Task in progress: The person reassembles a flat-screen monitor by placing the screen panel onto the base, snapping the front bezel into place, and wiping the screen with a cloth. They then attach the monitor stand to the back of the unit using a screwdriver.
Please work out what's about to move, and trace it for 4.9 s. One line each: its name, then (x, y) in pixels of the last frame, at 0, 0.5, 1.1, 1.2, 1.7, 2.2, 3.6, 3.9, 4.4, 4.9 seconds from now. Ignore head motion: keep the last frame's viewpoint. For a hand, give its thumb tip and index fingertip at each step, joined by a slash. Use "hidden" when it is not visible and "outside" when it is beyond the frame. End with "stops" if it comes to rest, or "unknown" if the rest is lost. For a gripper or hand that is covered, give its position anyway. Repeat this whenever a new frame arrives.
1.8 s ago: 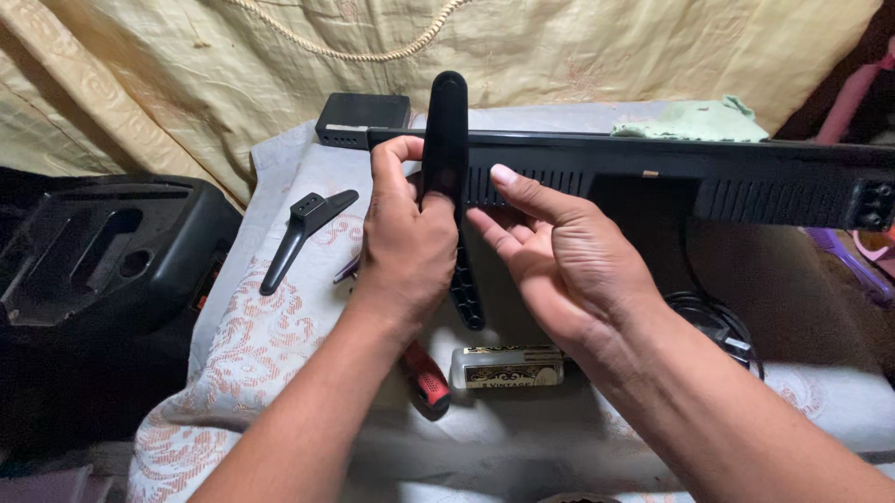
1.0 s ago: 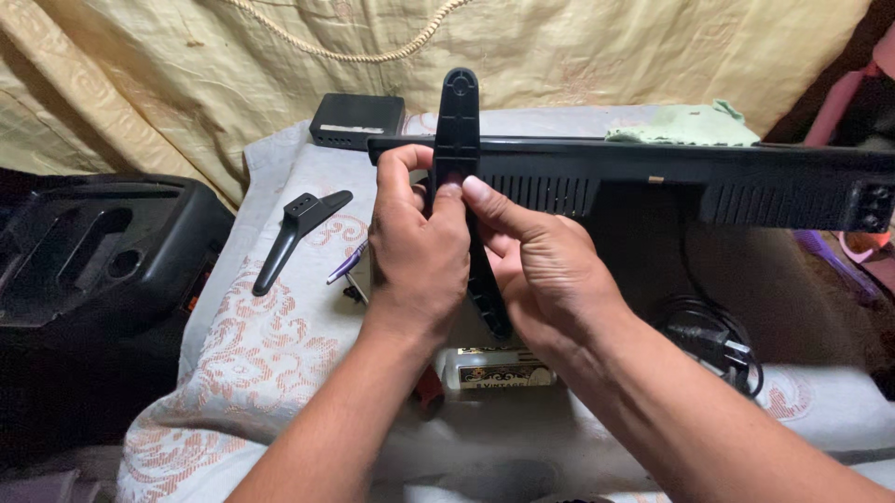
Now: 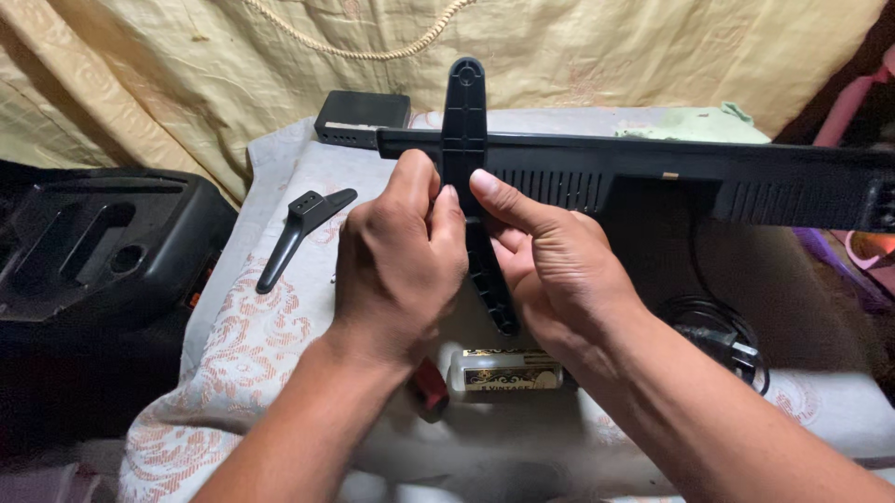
black V-shaped monitor stand leg: (468, 201) (466, 200) (460, 211) (459, 211) (452, 214) (445, 220) (445, 231) (445, 231) (442, 237) (439, 243)
red-handled screwdriver: (421, 367) (421, 367) (421, 367) (421, 367) (382, 321) (314, 336) (264, 415) (277, 404) (284, 395) (235, 424)
left hand: (447, 189)/(433, 203) (447, 184)/(430, 202) (313, 216)/(324, 239) (307, 230)/(310, 248) (402, 327)/(382, 334) (363, 319)/(354, 369) (391, 318)/(407, 381) (394, 316)/(407, 369) (359, 322)/(394, 377) (378, 315)/(384, 387)
right hand: (483, 179)/(465, 191) (483, 176)/(471, 187) (479, 190)/(465, 199) (477, 192)/(460, 203) (469, 195)/(454, 204) (464, 200)/(450, 208) (459, 209)/(451, 217) (461, 210)/(452, 221) (458, 216)/(449, 220) (455, 221)/(444, 233)

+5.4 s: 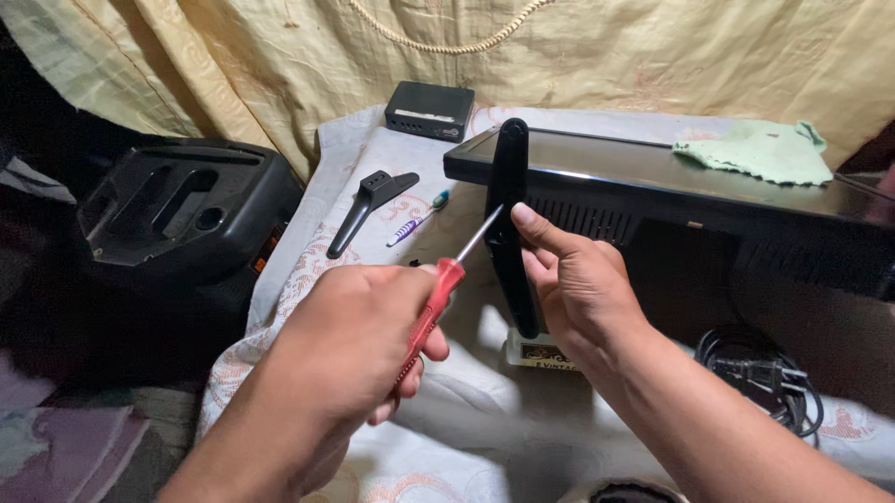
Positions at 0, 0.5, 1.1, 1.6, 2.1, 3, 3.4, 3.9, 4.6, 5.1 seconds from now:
left hand: (431, 283)/(435, 331) (442, 271)/(443, 300) (455, 283)/(451, 330) (463, 301)/(453, 333) (460, 302)/(459, 306) (455, 303)/(445, 322) (447, 262)/(426, 318) (438, 297)/(418, 281) (440, 296)/(425, 291) (453, 268)/(442, 325)

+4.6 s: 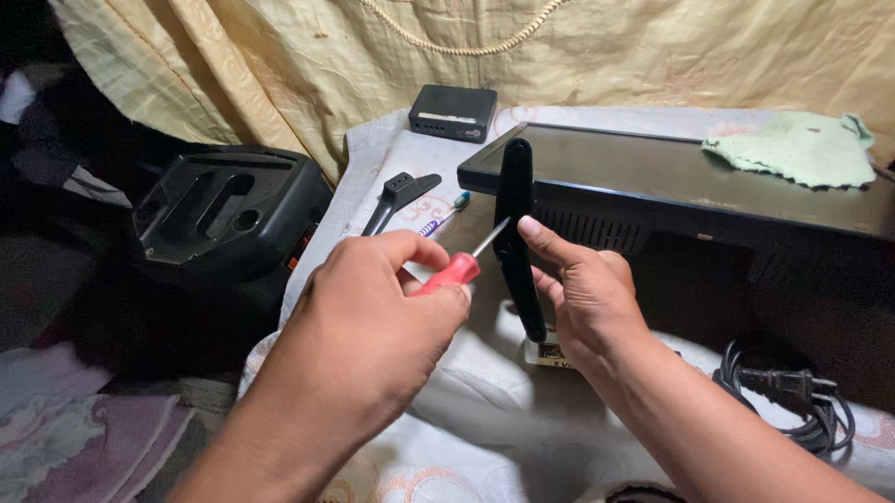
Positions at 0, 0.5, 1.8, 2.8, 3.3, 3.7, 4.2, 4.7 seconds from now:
red-handled screwdriver: (454, 274) (458, 273) (445, 263) (447, 257) (446, 251) (442, 236) (437, 237) (430, 212)
left hand: (448, 300)/(435, 295) (460, 272)/(450, 328) (451, 300)/(451, 276) (437, 259)/(432, 282) (436, 278)/(432, 261) (432, 243)/(418, 202) (462, 251)/(441, 235) (400, 208)/(390, 205)

